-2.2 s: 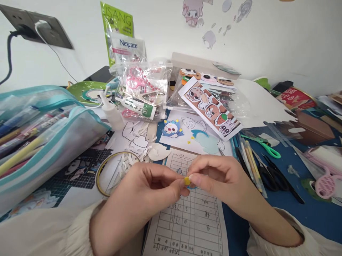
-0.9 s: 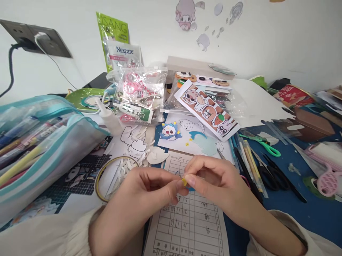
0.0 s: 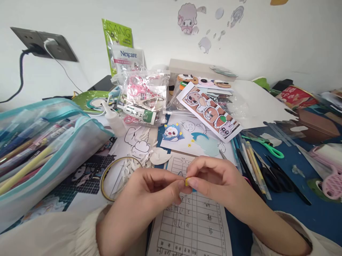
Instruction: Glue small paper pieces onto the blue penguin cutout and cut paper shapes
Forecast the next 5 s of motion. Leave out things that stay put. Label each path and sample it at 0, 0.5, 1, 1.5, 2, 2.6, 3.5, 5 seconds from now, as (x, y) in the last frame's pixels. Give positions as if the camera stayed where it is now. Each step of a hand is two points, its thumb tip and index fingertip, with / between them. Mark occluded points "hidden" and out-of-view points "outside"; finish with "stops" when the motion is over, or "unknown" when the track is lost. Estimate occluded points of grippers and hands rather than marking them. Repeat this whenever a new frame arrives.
small yellow felt piece: (186, 183) (187, 178) (193, 170) (189, 176) (183, 179) (185, 177) (186, 176) (187, 181)
left hand: (190, 184)/(193, 199) (192, 184)/(195, 191) (190, 180)/(190, 185) (194, 180)/(188, 180) (200, 186)/(189, 183) (192, 183)/(189, 182) (197, 182)/(191, 182) (196, 176)/(188, 187)
right hand: (185, 178)/(189, 182) (184, 176)/(189, 178) (191, 166)/(193, 172) (189, 169)/(194, 180) (186, 175)/(189, 180) (190, 175)/(191, 183) (189, 176)/(193, 183) (189, 175)/(189, 183)

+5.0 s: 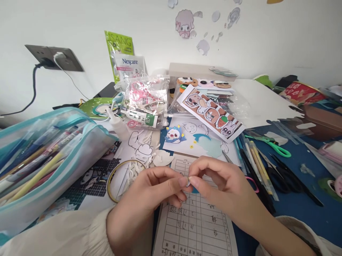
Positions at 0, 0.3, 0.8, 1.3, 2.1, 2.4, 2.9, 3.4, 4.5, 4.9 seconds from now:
tiny white paper template piece: hidden hidden (208, 171) (200, 175) (201, 178) (200, 179) (195, 180) (188, 181) stops
left hand: (197, 177)/(190, 188) (200, 184)/(195, 182) (193, 178)/(191, 169) (191, 176)/(190, 171) (196, 181)/(191, 176) (200, 183)/(192, 177) (196, 177)/(190, 173) (200, 182)/(194, 174) (201, 189)/(193, 177) (202, 190)/(193, 179)
right hand: (191, 176)/(191, 184) (197, 183)/(187, 188) (207, 165)/(211, 174) (199, 169)/(196, 178) (200, 171)/(198, 179) (198, 171)/(198, 179) (194, 176)/(196, 186) (190, 176)/(189, 185) (191, 177)/(191, 185) (184, 174)/(188, 182)

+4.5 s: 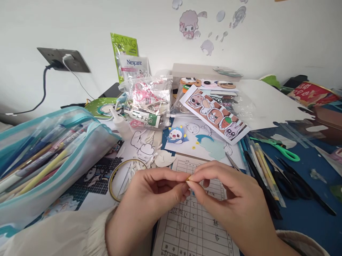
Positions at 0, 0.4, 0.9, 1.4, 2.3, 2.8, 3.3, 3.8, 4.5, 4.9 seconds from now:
small yellow felt piece: (188, 180) (189, 183) (189, 179) (189, 179) (189, 188) (188, 189) (201, 179) (187, 163) (191, 170) (185, 169)
tiny white paper template piece: (189, 183) (189, 183) (188, 181) (189, 179) (189, 188) (188, 189) (201, 179) (187, 163) (191, 170) (185, 169)
left hand: (202, 191)/(194, 179) (204, 193)/(195, 181) (202, 187)/(193, 180) (198, 188)/(191, 176) (195, 193)/(188, 174) (192, 192)/(187, 177) (179, 200)/(192, 199) (181, 217)/(186, 185) (182, 205)/(181, 181) (181, 203)/(182, 183)
right hand: (192, 179)/(192, 187) (186, 176)/(189, 184) (189, 173)/(192, 182) (188, 177)/(198, 188) (190, 187)/(185, 188) (190, 183)/(195, 190) (201, 171)/(206, 180) (187, 159)/(194, 168) (191, 163)/(196, 174) (186, 161)/(189, 171)

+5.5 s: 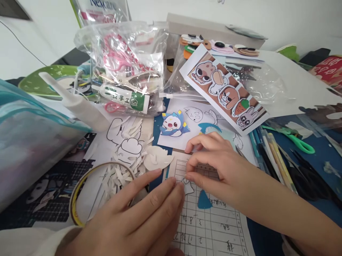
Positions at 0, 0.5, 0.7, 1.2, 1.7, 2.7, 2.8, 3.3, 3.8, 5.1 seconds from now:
left hand: (185, 238)/(184, 204) (172, 219)/(180, 213) (172, 221)/(179, 217) (175, 218)/(184, 208) (168, 207)/(181, 206) (189, 241)/(185, 204) (193, 248)/(186, 204) (189, 239)/(189, 199) (171, 219)/(181, 193) unknown
right hand: (187, 168)/(194, 181) (192, 160)/(194, 171) (200, 156)/(196, 166) (190, 168)/(185, 181) (194, 166)/(190, 180) (191, 175)/(184, 176) (189, 177)/(186, 183) (189, 179)/(186, 186) (204, 199)/(201, 211) unknown

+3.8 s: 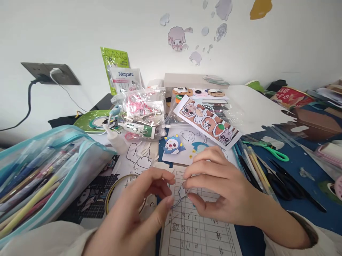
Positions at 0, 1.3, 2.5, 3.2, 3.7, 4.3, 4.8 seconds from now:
small yellow felt piece: hidden (175, 199) (175, 203) (175, 201) (176, 203) (189, 183) (184, 187)
left hand: (170, 196)/(175, 182) (181, 203)/(179, 192) (182, 208)/(179, 196) (179, 206)/(179, 195) (180, 207)/(182, 195) (176, 205)/(182, 207) (189, 225)/(187, 201)
right hand: (189, 187)/(186, 192) (191, 183)/(194, 193) (197, 157)/(197, 160) (202, 158)/(195, 162) (179, 212)/(171, 201) (188, 183)/(187, 187) (185, 186)/(182, 188)

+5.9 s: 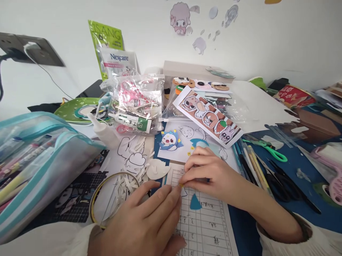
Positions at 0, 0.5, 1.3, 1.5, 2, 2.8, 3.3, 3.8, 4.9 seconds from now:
left hand: (191, 232)/(187, 202) (187, 229)/(183, 204) (184, 228)/(182, 204) (188, 234)/(184, 205) (184, 231)/(186, 200) (181, 230)/(185, 204) (185, 227)/(186, 205) (186, 223)/(187, 205) (177, 219)/(187, 210)

